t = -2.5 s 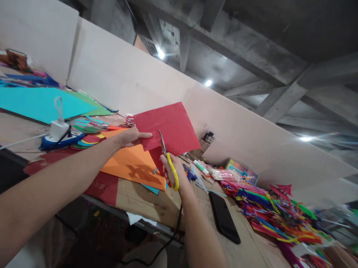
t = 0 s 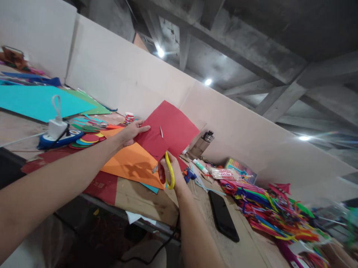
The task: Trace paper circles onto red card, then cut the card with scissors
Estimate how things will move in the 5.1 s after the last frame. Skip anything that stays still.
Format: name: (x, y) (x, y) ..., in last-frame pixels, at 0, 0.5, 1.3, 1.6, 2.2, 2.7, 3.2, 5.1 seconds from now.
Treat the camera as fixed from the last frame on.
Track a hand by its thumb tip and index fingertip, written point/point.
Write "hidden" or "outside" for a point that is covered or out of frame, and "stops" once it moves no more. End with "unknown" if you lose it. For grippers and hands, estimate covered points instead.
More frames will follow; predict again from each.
large red card sheet: (168, 132) (173, 130) (176, 129) (173, 130) (167, 133) (166, 134) (166, 134) (162, 139)
left hand: (153, 128)/(152, 125) (156, 135)/(157, 130) (156, 133)/(158, 129) (155, 130)/(157, 129) (154, 130)/(156, 126) stops
right hand: (158, 158)/(160, 161) (162, 154)/(164, 163) (164, 154)/(166, 166) (163, 156)/(166, 166) (158, 157)/(162, 170) stops

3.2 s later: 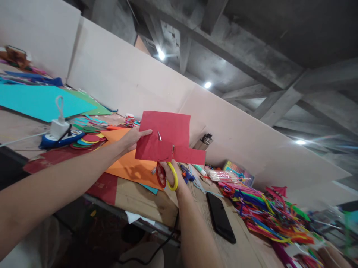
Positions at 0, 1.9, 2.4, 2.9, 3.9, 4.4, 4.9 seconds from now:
yellow and red handled scissors: (166, 165) hidden hidden (166, 169) (169, 155) (171, 155) (172, 151)
left hand: (155, 131)/(155, 127) (154, 132)/(154, 128) (157, 134)/(156, 130) (157, 139)/(158, 135) (150, 131)/(150, 132) (146, 131)/(145, 126) (148, 135)/(149, 133)

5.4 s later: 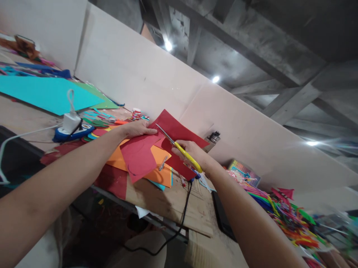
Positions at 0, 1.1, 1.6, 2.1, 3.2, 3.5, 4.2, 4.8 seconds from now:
yellow and red handled scissors: (178, 147) (170, 143) (179, 143) hidden (165, 150) (165, 150) (166, 151) (165, 154)
large red card sheet: (173, 136) (173, 129) (173, 127) (172, 137) stops
small red card piece: hidden hidden hidden (137, 117) (141, 119) (142, 118) (149, 123) (146, 130)
left hand: (158, 134)/(159, 133) (151, 130)/(154, 129) unknown
right hand: (174, 150)/(179, 154) (162, 142)/(165, 147) (181, 130)/(176, 138) unknown

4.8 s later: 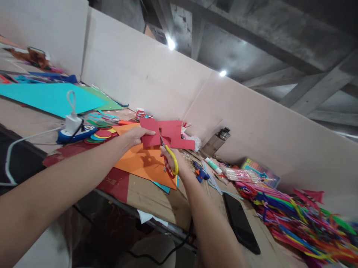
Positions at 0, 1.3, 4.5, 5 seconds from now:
yellow and red handled scissors: (168, 153) (171, 169) stops
large red card sheet: (175, 136) (175, 136) (167, 142) (164, 138)
small red card piece: (149, 129) hidden (134, 139) (121, 158)
small red card piece: hidden hidden (148, 124) (141, 159)
right hand: (159, 145)/(160, 155) (159, 154)/(162, 148) (175, 134)/(172, 137) (164, 150)/(168, 145)

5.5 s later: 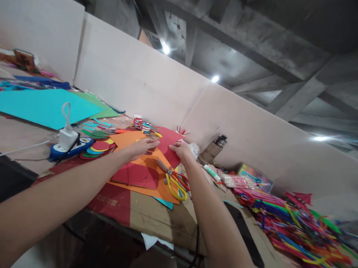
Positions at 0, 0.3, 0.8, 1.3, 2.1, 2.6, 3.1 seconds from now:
yellow and red handled scissors: (173, 181) (173, 181) (174, 179) (173, 173) (172, 163) stops
large red card sheet: (169, 143) (155, 135) (156, 128) (158, 129) (170, 138) hidden hidden
left hand: (161, 144)/(158, 146) (154, 140)/(152, 137) (149, 133)/(149, 128) (149, 134)/(151, 129) (156, 145)/(159, 142) (156, 150)/(157, 147) (155, 144)/(157, 145)
right hand: (168, 146)/(170, 149) (168, 156)/(166, 156) (178, 184)/(174, 171) unknown

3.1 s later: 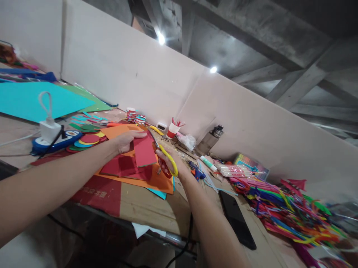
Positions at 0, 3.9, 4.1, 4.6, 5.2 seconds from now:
yellow and red handled scissors: (163, 154) (176, 154) (170, 156) (168, 155) (167, 155)
small red card piece: (144, 150) (142, 167) stops
left hand: (147, 136)/(149, 136) (146, 114)/(144, 111) (146, 117)/(144, 115) (149, 119)/(147, 117) (150, 120)/(148, 117)
right hand: (156, 150)/(160, 158) (167, 149)/(166, 152) (160, 151)/(162, 157) stops

